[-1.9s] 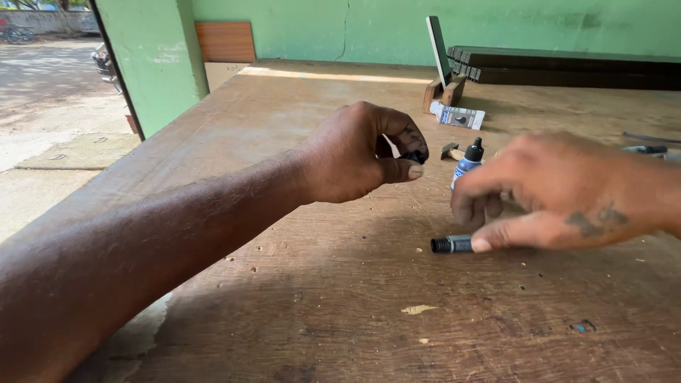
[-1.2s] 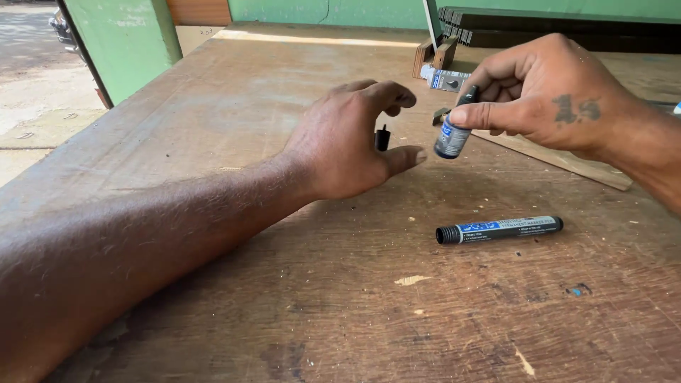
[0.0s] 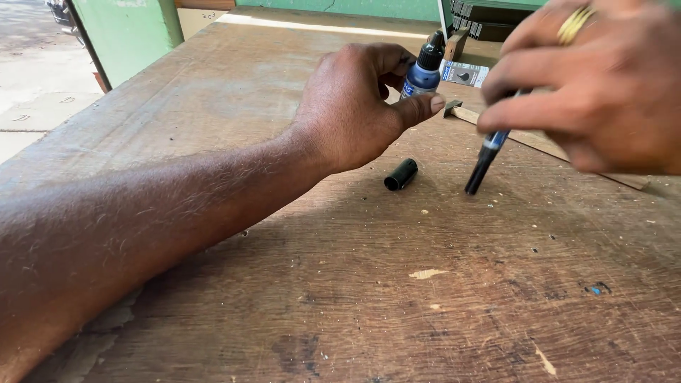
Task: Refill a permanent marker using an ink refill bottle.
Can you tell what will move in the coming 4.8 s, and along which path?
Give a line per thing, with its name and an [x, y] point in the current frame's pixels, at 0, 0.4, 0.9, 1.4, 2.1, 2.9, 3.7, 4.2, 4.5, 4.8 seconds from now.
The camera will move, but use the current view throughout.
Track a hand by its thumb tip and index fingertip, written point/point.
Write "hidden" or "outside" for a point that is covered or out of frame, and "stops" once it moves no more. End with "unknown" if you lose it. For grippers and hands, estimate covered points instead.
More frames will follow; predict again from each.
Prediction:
black marker barrel: [494, 144] [491, 155] [489, 166] [489, 166] [489, 166] [489, 166] [505, 115] [488, 116] [486, 113] [471, 110]
blue ink refill bottle: [420, 82] [433, 86] [448, 124] [448, 123] [444, 118] [436, 84] [415, 38] [493, 43] [494, 39] [482, 29]
small black pointed bottle cap: [432, 52] [443, 56] [480, 93] [476, 95] [473, 93] [479, 128] [467, 144] stops
left hand: [440, 106]/[413, 92] [453, 114]/[429, 104] [467, 156]/[442, 129] [463, 157]/[444, 133] [455, 153]/[435, 133] [447, 112]/[430, 99] [430, 69]/[413, 38] [487, 88]/[484, 68] [488, 87]/[486, 71] [482, 80]/[484, 60]
right hand: [517, 116]/[490, 128] [520, 153]/[498, 141] [474, 103]/[472, 81] [476, 111]/[470, 93] [473, 117]/[462, 83] [472, 141]/[471, 121] [499, 91]/[488, 75] [492, 77]/[480, 62] [487, 76]/[491, 67] [469, 108]/[475, 75]

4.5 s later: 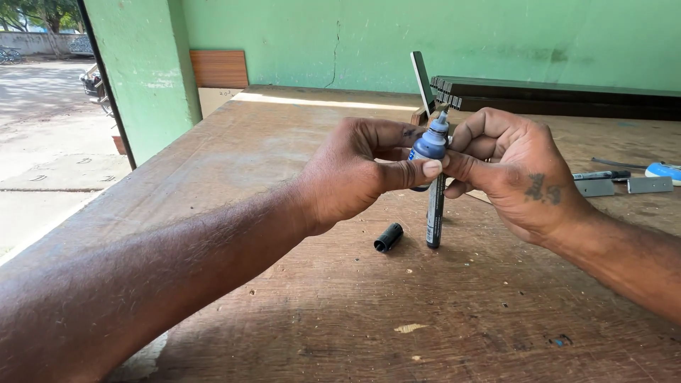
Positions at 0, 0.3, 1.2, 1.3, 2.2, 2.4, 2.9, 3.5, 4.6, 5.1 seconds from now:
black marker barrel: [436, 196] [418, 198] [406, 197] [404, 193] [419, 210] [422, 213] [427, 217] stops
blue ink refill bottle: [428, 150] [422, 143] [474, 109] [479, 102] [475, 122] [477, 122] [479, 119] [475, 111] [489, 103] [496, 105]
left hand: [440, 171]/[442, 155] [436, 165]/[439, 147] [422, 165]/[416, 150] [423, 165]/[413, 143] [447, 185]/[439, 177] [449, 188]/[443, 180] [452, 189]/[448, 181] [457, 187]/[452, 178] [453, 182]/[451, 174] [455, 185]/[453, 180]
right hand: [444, 158]/[448, 150] [429, 186]/[433, 158] [472, 132]/[479, 105] [480, 125]/[479, 81] [489, 118]/[475, 102] [494, 120]/[474, 108] [490, 120]/[462, 116] [478, 129]/[472, 74] [510, 92]/[489, 76] [516, 94]/[494, 78]

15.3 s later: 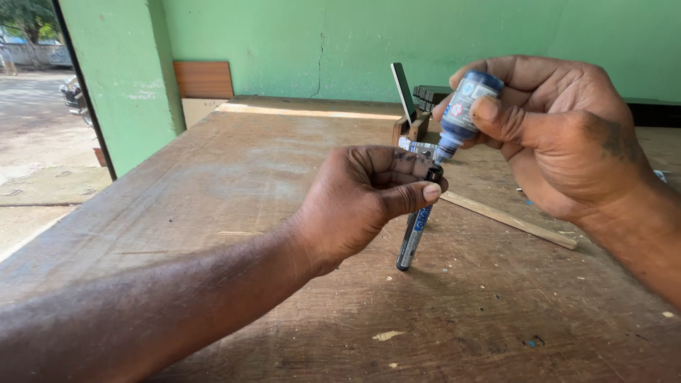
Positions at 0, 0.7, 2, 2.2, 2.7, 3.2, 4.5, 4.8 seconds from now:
blue ink refill bottle: [468, 110] [470, 108] [472, 116] [470, 117] [481, 93] [485, 84] [486, 77] [489, 75]
left hand: [436, 192]/[435, 185] [436, 195]/[436, 187] [437, 194]/[436, 184] [437, 194]/[436, 185] [437, 193]/[437, 185] [433, 190]/[434, 182] [428, 208]/[429, 163] [429, 208]/[431, 163]
right hand: [484, 104]/[464, 87] [486, 102]/[465, 86] [486, 113]/[469, 96] [483, 115]/[469, 95] [502, 86]/[483, 73] [506, 82]/[509, 73] [504, 77]/[493, 66] [500, 78]/[494, 51]

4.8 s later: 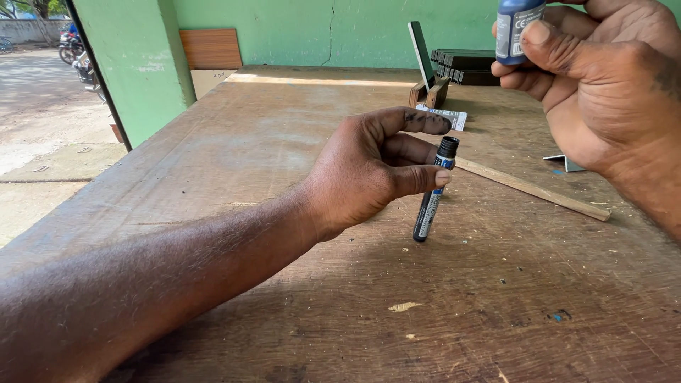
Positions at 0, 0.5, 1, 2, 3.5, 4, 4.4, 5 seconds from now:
black marker barrel: [434, 190] [406, 157] [417, 149] [436, 160] [436, 160] hidden hidden hidden
black marker cap with clip: hidden [361, 207] [361, 207] [365, 199] [396, 168] [418, 186] [425, 202] [424, 206]
blue ink refill bottle: [518, 27] [518, 36] [527, 33] [498, 71] [446, 139] [447, 124] [443, 132] [438, 137]
left hand: [445, 179]/[448, 129] [420, 148]/[415, 126] [436, 135]/[426, 106] [354, 206]/[382, 194] [394, 184]/[397, 175] [417, 203]/[421, 189] [424, 214]/[429, 198] [423, 220]/[428, 200]
right hand: [531, 29]/outside [546, 35]/[529, 38] [544, 23]/[546, 25] [508, 73]/[494, 57] [454, 157]/[435, 126] [442, 136]/[437, 93] [446, 135]/[434, 100] [431, 152]/[427, 108]

